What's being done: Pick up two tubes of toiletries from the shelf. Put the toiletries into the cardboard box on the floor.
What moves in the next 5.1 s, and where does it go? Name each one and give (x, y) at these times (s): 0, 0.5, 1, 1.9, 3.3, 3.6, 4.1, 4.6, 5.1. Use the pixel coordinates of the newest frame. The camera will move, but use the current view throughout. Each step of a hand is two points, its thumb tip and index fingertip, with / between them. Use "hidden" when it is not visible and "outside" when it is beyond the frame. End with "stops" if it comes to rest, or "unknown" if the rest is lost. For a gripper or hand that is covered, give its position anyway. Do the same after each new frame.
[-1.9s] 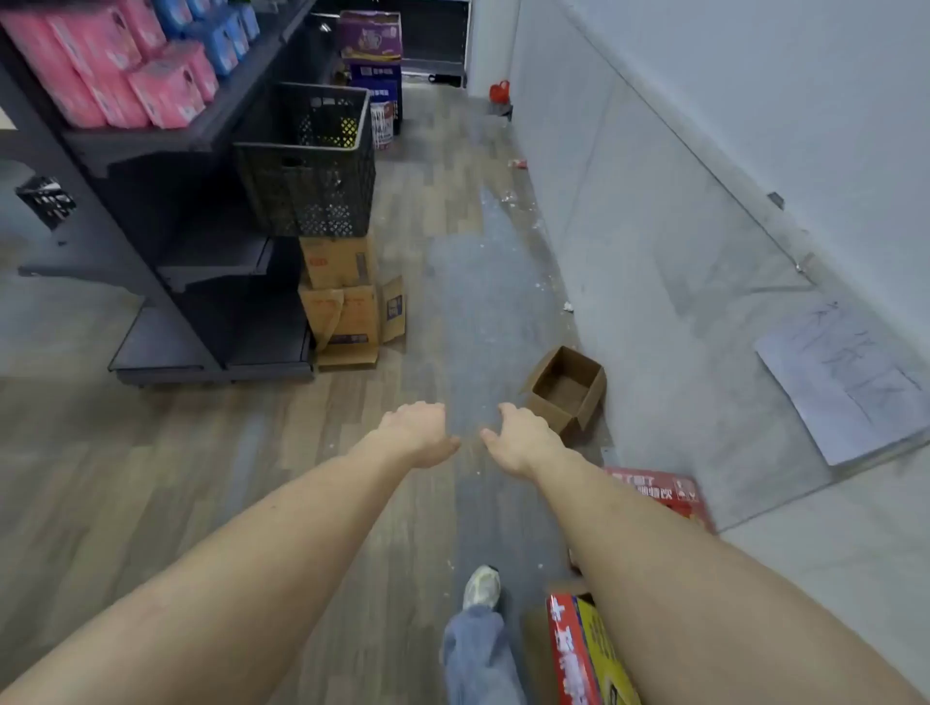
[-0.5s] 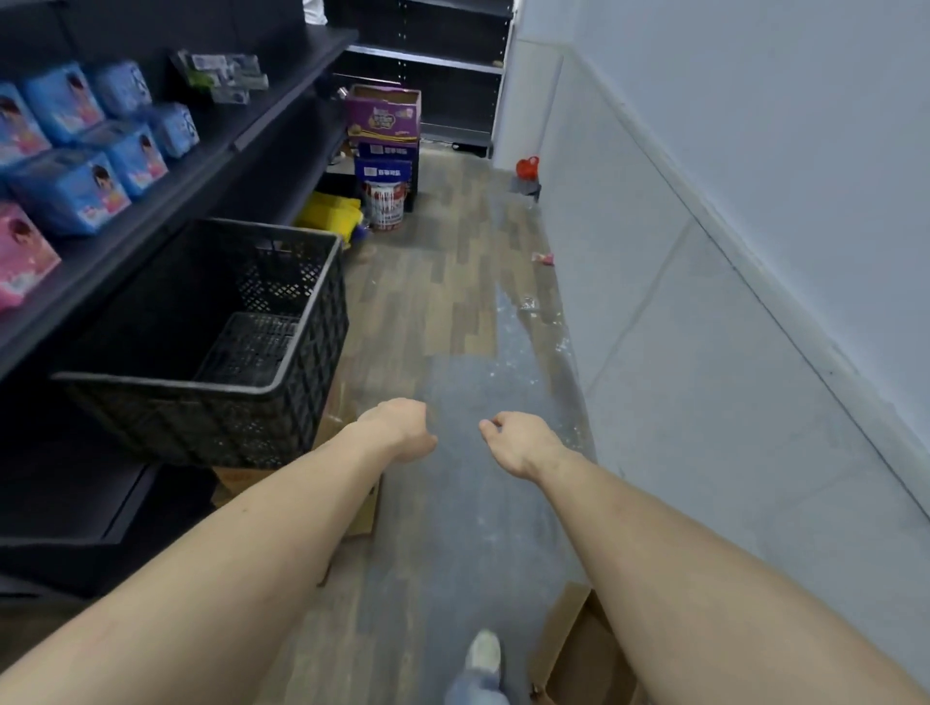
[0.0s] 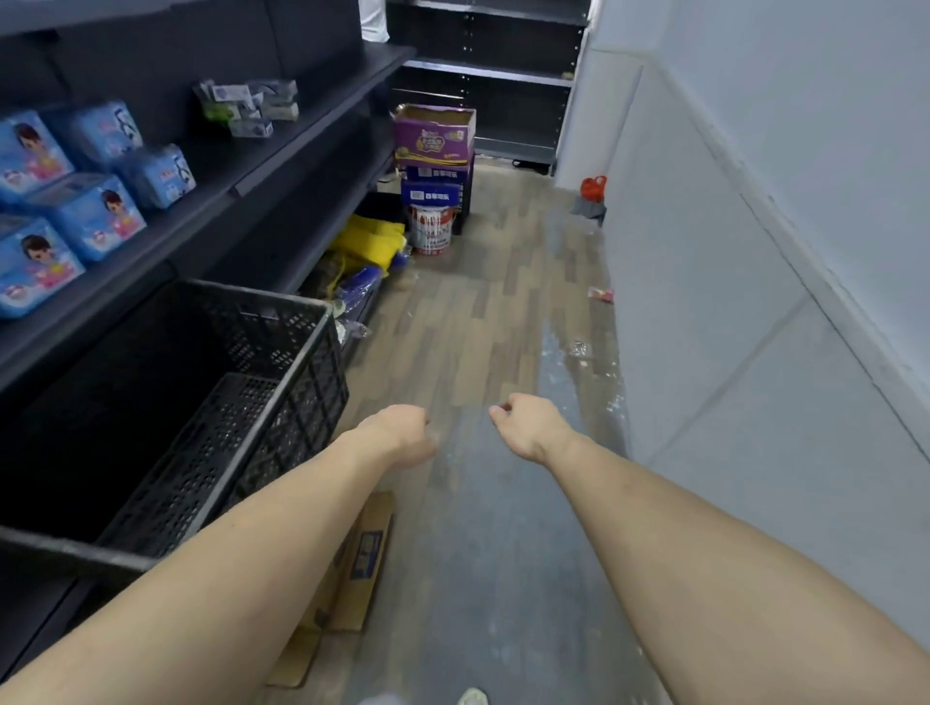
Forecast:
light green cleanser tube: hidden hidden outside outside outside outside (410, 91) (508, 173) (514, 155)
white facial wash tube with pink and blue label: hidden hidden outside outside outside outside (435, 95) (531, 179) (540, 163)
left hand: (434, 440)/(422, 422) (418, 288)/(408, 281) (357, 214)/(348, 215) (187, 17)/(168, 22) outside outside (420, 112)/(404, 105) (513, 184)/(500, 180) (519, 165)/(507, 162)
right hand: (495, 408)/(506, 418) (466, 281)/(476, 285) (392, 205)/(399, 211) outside outside outside (429, 108)/(440, 101) (524, 185)/(535, 186) (531, 166)/(542, 169)

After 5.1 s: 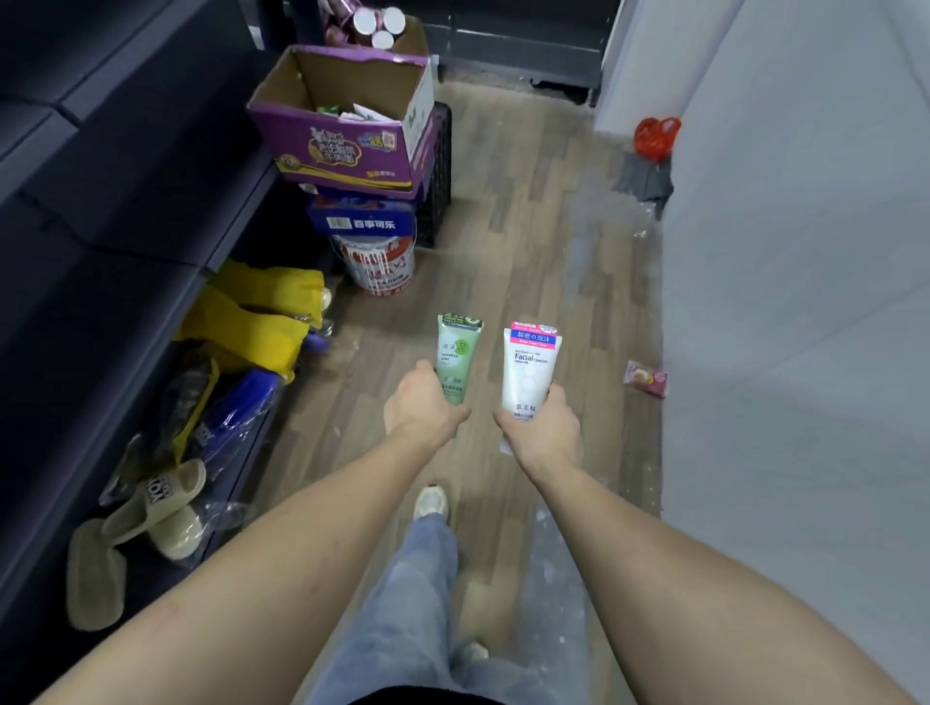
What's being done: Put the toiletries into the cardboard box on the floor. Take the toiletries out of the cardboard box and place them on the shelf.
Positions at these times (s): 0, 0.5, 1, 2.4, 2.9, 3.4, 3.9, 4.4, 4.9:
light green cleanser tube: (456, 358) (459, 206) (484, 128) (390, 8) (319, 47) outside outside outside outside
white facial wash tube with pink and blue label: (529, 375) (521, 224) (538, 142) (417, 1) (333, 23) outside outside outside outside
left hand: (465, 405)/(436, 381) (467, 253)/(443, 226) (491, 171)/(466, 151) (414, 35)/(383, 44) (350, 75)/(325, 91) outside outside outside outside
right hand: (500, 408)/(534, 398) (497, 258)/(527, 255) (519, 172)/(542, 172) (421, 34)/(428, 30) (350, 60)/(345, 55) outside outside outside outside

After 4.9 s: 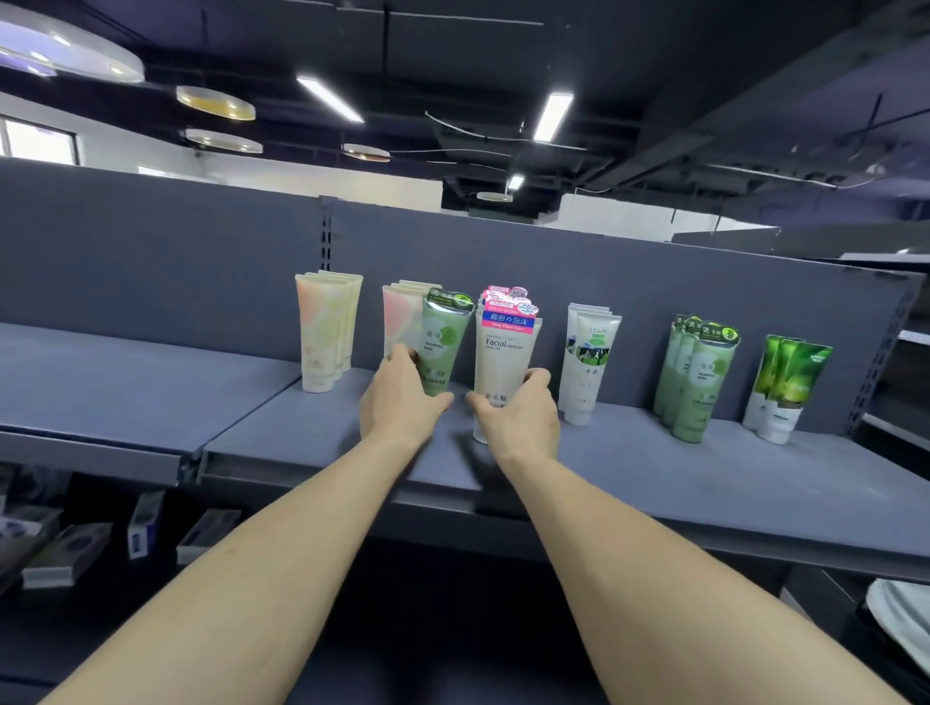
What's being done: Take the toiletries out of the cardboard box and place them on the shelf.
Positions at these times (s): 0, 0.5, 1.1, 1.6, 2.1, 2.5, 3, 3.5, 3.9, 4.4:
light green cleanser tube: (440, 343) (438, 347) (504, 359) (662, 391) (725, 392) (721, 381) (725, 384) stops
left hand: (447, 393)/(413, 361) (452, 396)/(413, 366) (516, 413)/(476, 381) (669, 449)/(628, 413) (741, 442)/(695, 411) (739, 425)/(696, 397) (734, 419)/(705, 403) (733, 437)/(692, 412) (712, 480)/(705, 485) outside
right hand: (472, 392)/(520, 383) (469, 388)/(512, 385) (551, 407)/(587, 397) (685, 428)/(706, 419) (747, 423)/(759, 415) (742, 408)/(748, 404) (749, 411)/(741, 404) (767, 433)/(758, 428) (767, 474)/(778, 498) outside/(697, 687)

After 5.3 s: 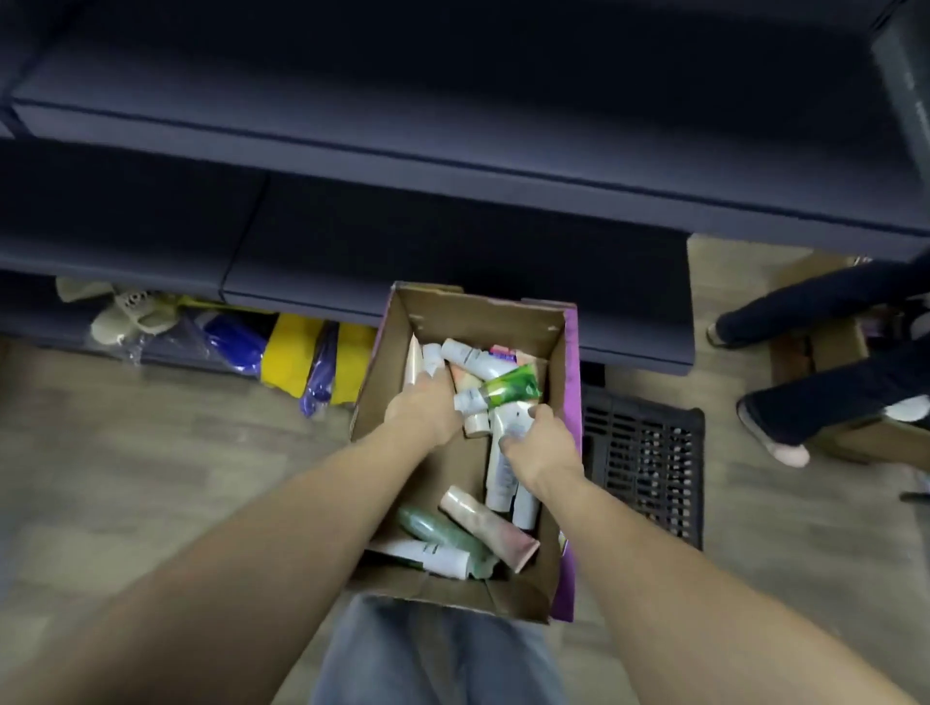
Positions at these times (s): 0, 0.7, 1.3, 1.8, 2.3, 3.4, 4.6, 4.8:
green and white aloe tube: (498, 391) (491, 377) (445, 366) (431, 348) (370, 219) hidden hidden hidden
white facial wash tube with pink and blue label: (504, 462) (499, 443) (489, 412) (508, 349) (509, 193) hidden hidden hidden
left hand: (458, 406)/(442, 371) (478, 406)/(471, 386) (460, 394)/(439, 386) (452, 368)/(442, 363) (427, 277)/(420, 270) unknown
right hand: (510, 436)/(529, 414) (482, 461)/(507, 458) (505, 412)/(487, 417) (501, 354)/(510, 371) (467, 256)/(542, 235) unknown

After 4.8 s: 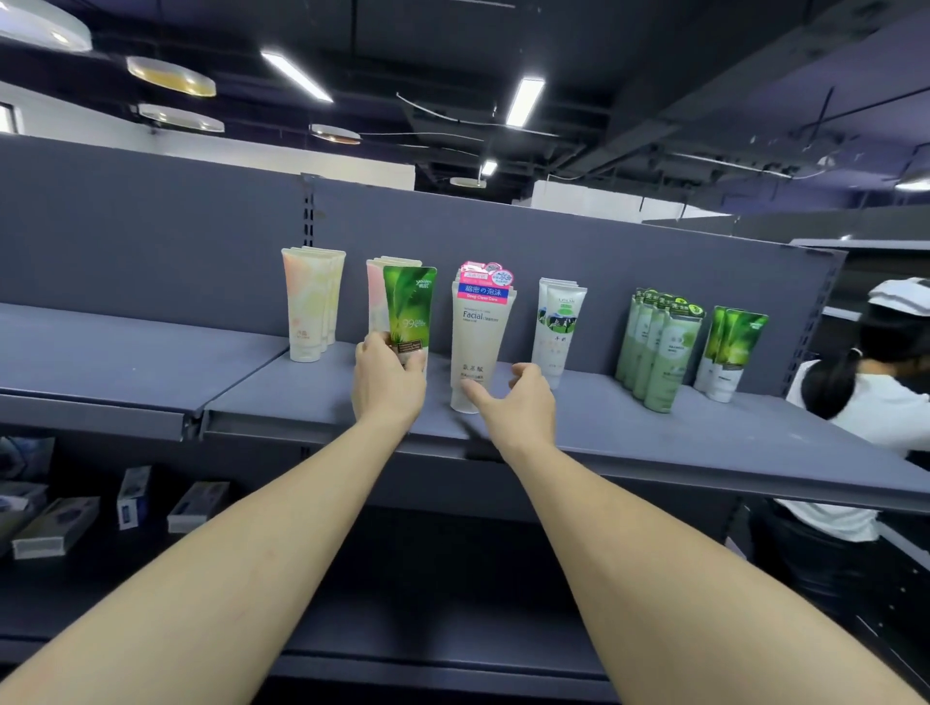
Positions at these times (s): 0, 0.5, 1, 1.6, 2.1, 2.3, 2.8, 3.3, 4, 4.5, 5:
green and white aloe tube: (408, 317) (540, 378) (686, 382) (754, 360) (756, 360) (752, 357) stops
left hand: (418, 348)/(395, 342) (551, 417)/(518, 408) (699, 425)/(660, 410) (769, 391)/(732, 379) (763, 384)/(737, 376) (758, 379)/(733, 371) (753, 382)/(727, 370) (753, 393)/(740, 395) (667, 519)/(631, 500) (554, 702)/(514, 674) outside
right hand: (467, 377)/(516, 362) (639, 450)/(648, 439) (726, 437)/(722, 419) (775, 382)/(778, 384) (774, 391)/(769, 371) (776, 382)/(770, 363) (773, 383)/(763, 370) (788, 386)/(779, 386) (759, 480)/(757, 510) (640, 683)/(626, 621) outside

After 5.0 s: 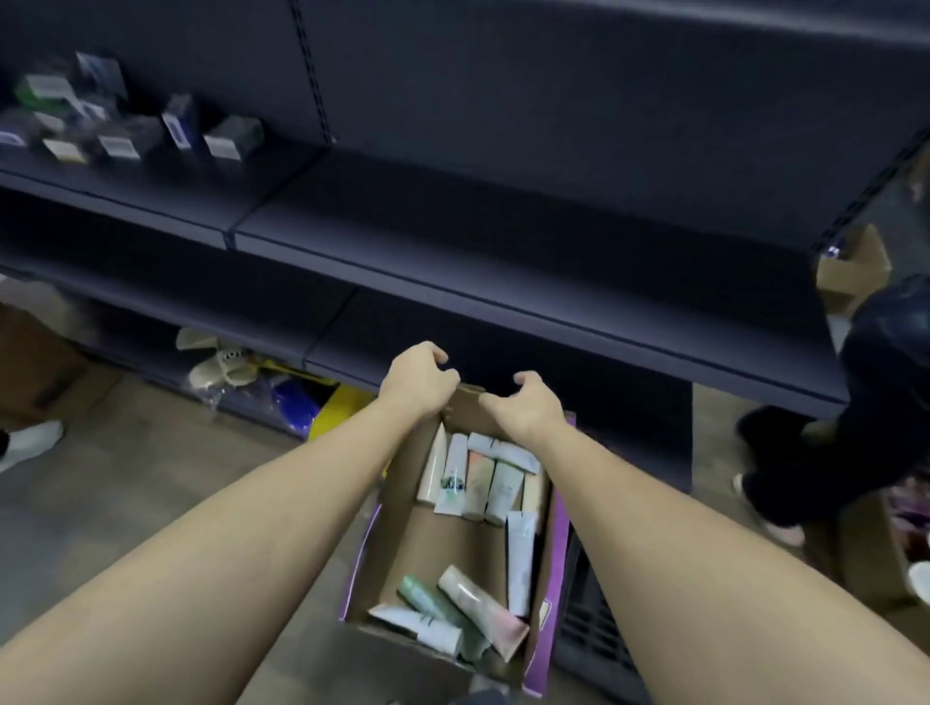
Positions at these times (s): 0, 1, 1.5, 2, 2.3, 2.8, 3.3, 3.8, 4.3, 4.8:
peach and pale yellow tube: (477, 486) (477, 486) (482, 478) (465, 502) (459, 474) (429, 376) (289, 177) outside outside outside
white facial wash tube with pink and blue label: (504, 490) (504, 490) (507, 495) (494, 513) (493, 485) (496, 393) (427, 183) outside outside outside
left hand: (453, 371)/(446, 359) (483, 494)/(470, 498) (488, 495)/(474, 492) (474, 519)/(459, 515) (463, 499)/(440, 481) (433, 423)/(410, 401) (289, 254)/(255, 216) outside outside outside
right hand: (483, 392)/(516, 374) (495, 500)/(507, 510) (498, 508)/(513, 517) (484, 528)/(493, 541) (482, 524)/(504, 515) (462, 448)/(498, 424) (357, 268)/(435, 239) outside outside outside

